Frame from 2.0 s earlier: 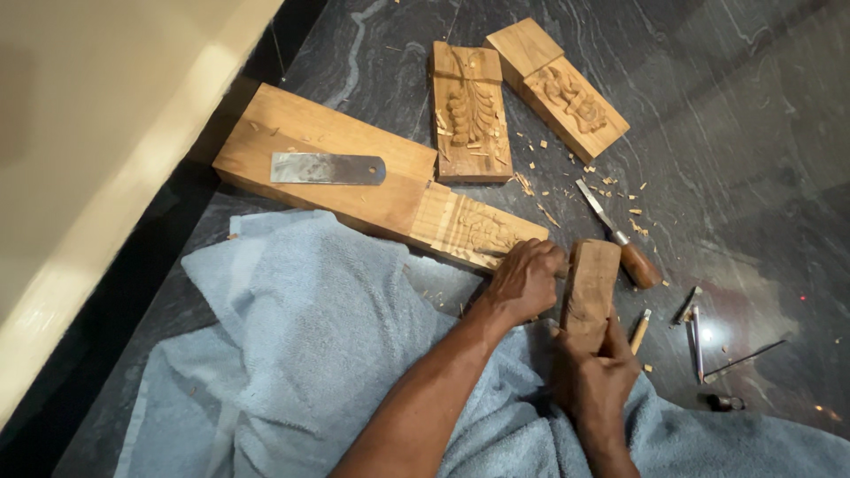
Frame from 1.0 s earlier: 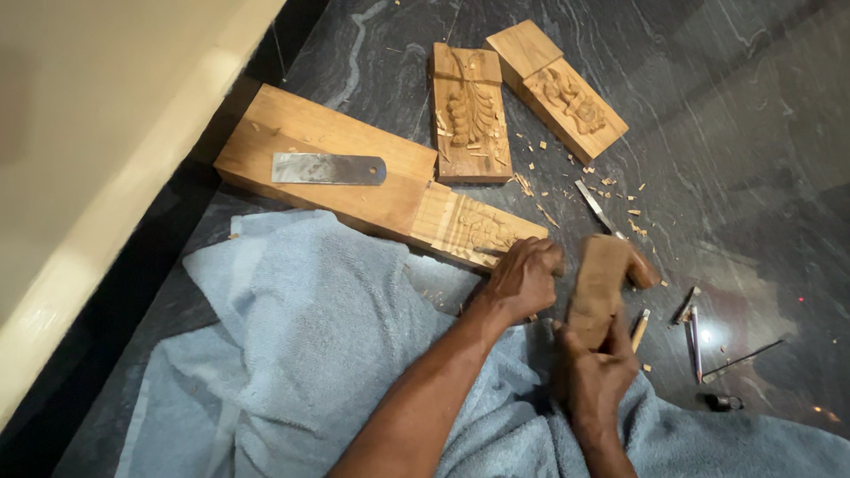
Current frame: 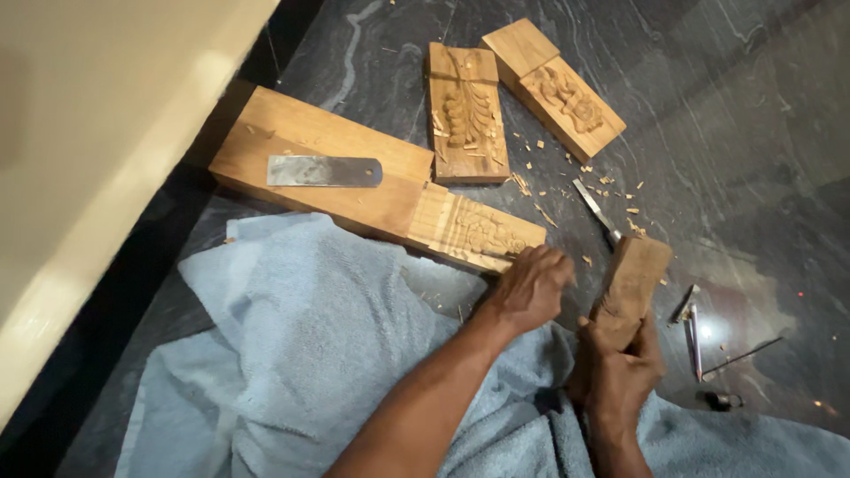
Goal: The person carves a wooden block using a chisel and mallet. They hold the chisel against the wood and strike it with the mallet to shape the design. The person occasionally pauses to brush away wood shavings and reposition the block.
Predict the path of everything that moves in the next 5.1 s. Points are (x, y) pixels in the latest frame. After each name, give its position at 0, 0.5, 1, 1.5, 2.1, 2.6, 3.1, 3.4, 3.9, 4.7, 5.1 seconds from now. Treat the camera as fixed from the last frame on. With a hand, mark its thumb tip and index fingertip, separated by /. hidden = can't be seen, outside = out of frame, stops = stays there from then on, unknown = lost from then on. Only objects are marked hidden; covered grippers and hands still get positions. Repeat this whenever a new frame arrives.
wooden block mallet: (624, 300) (622, 299) (621, 299) (598, 297) (594, 297) (592, 295) (593, 292) (594, 293) (595, 290) (587, 289) (587, 288)
narrow carving chisel: (511, 258) (503, 255) (504, 253) (504, 254) (504, 253) (500, 252) (500, 253) (501, 254) (500, 252) stops
left hand: (554, 280)/(566, 282) (552, 276)/(563, 272) (551, 272)/(561, 271) (551, 270)/(563, 268) (546, 270)/(557, 265) (544, 273)/(553, 267) (547, 277)/(554, 272) (546, 277)/(550, 270) (542, 276)/(552, 270) (544, 273)/(549, 268) (543, 266)/(547, 264)
right hand: (589, 322)/(619, 298) (584, 321)/(622, 294) (583, 322)/(617, 296) (571, 321)/(600, 293) (565, 323)/(592, 292) (564, 326)/(597, 290) (562, 328)/(613, 288) (565, 328)/(612, 286) (562, 325)/(619, 288) stops

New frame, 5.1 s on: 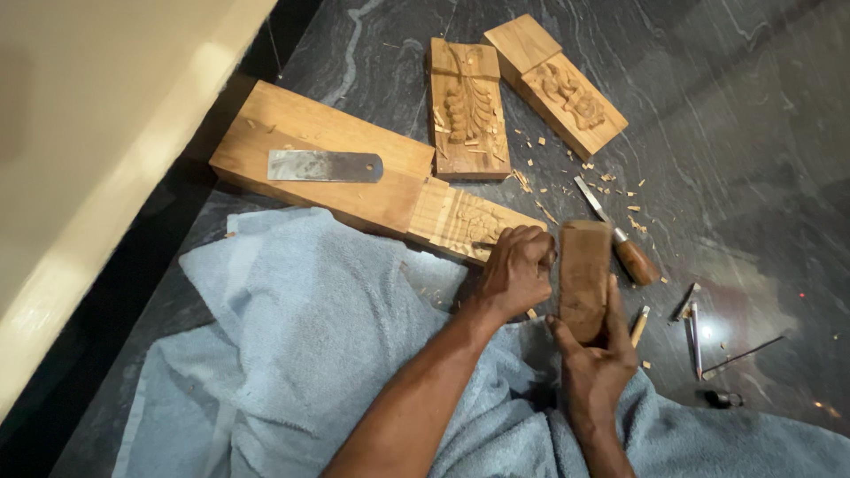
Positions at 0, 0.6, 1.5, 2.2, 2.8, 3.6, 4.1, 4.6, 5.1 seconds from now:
wooden block mallet: (583, 284) (629, 293) (621, 297) (604, 296) (600, 293) (610, 294) (602, 291) (591, 291) (598, 291)
narrow carving chisel: (490, 247) (507, 252) (500, 250) (499, 248) (502, 246) (501, 248) (499, 247) stops
left hand: (539, 262)/(542, 261) (551, 275)/(562, 273) (549, 275)/(557, 270) (549, 269)/(559, 263) (551, 265)/(559, 257) (554, 270)/(563, 261) (551, 266)/(559, 257) (548, 265)/(560, 255) (546, 270)/(557, 264)
right hand: (556, 321)/(615, 279) (593, 315)/(628, 288) (585, 320)/(622, 289) (575, 321)/(597, 295) (570, 317)/(587, 289) (581, 320)/(603, 294) (572, 320)/(599, 287) stops

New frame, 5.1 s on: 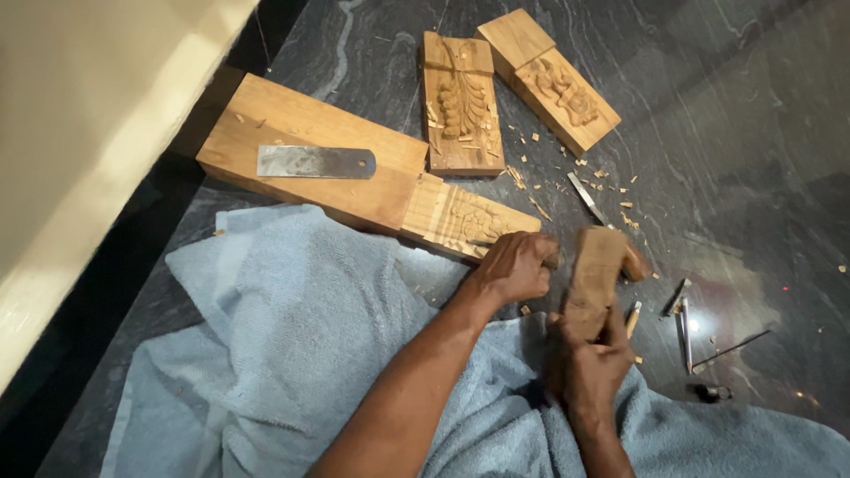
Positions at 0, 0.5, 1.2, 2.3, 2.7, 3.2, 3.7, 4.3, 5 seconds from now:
wooden block mallet: (591, 289) (588, 287) (583, 289) (590, 282) (590, 283) (601, 283) (613, 290) (577, 290) (625, 301)
narrow carving chisel: (487, 244) (487, 243) (488, 242) (488, 240) (489, 241) (494, 232) (491, 245) (494, 243) (500, 260)
left hand: (539, 268)/(550, 261) (538, 268)/(547, 261) (539, 266)/(548, 261) (543, 269)/(552, 259) (542, 263)/(550, 256) (551, 262)/(550, 257) (545, 266)/(549, 266) (558, 268)/(549, 267) (554, 266)/(578, 236)
right hand: (561, 318)/(590, 285) (558, 317)/(590, 285) (553, 317)/(582, 305) (543, 311)/(580, 302) (542, 309)/(581, 297) (556, 310)/(592, 298) (571, 310)/(600, 306) (548, 320)/(577, 304) (590, 307)/(600, 307)

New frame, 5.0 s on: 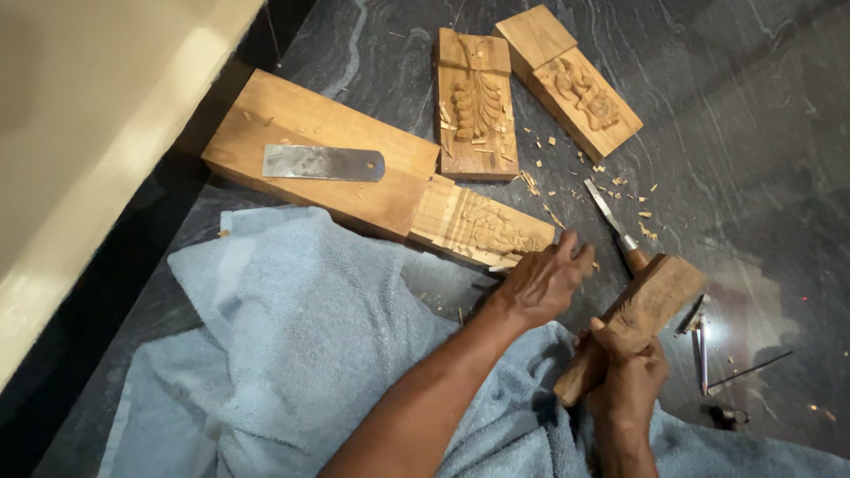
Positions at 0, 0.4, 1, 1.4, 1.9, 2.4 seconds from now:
wooden block mallet: (635, 319) (632, 319) (632, 317) (629, 330) (628, 339) (616, 351)
left hand: (561, 278)/(587, 248) (585, 279)/(580, 244) (569, 256)/(572, 248) (562, 281)/(574, 266) (549, 289)/(559, 276) (550, 294)/(561, 276)
right hand: (598, 323)/(608, 323) (598, 323)/(607, 321) (598, 322)/(608, 317) (600, 326)/(601, 326) (599, 335)/(597, 333) (590, 344)/(589, 343)

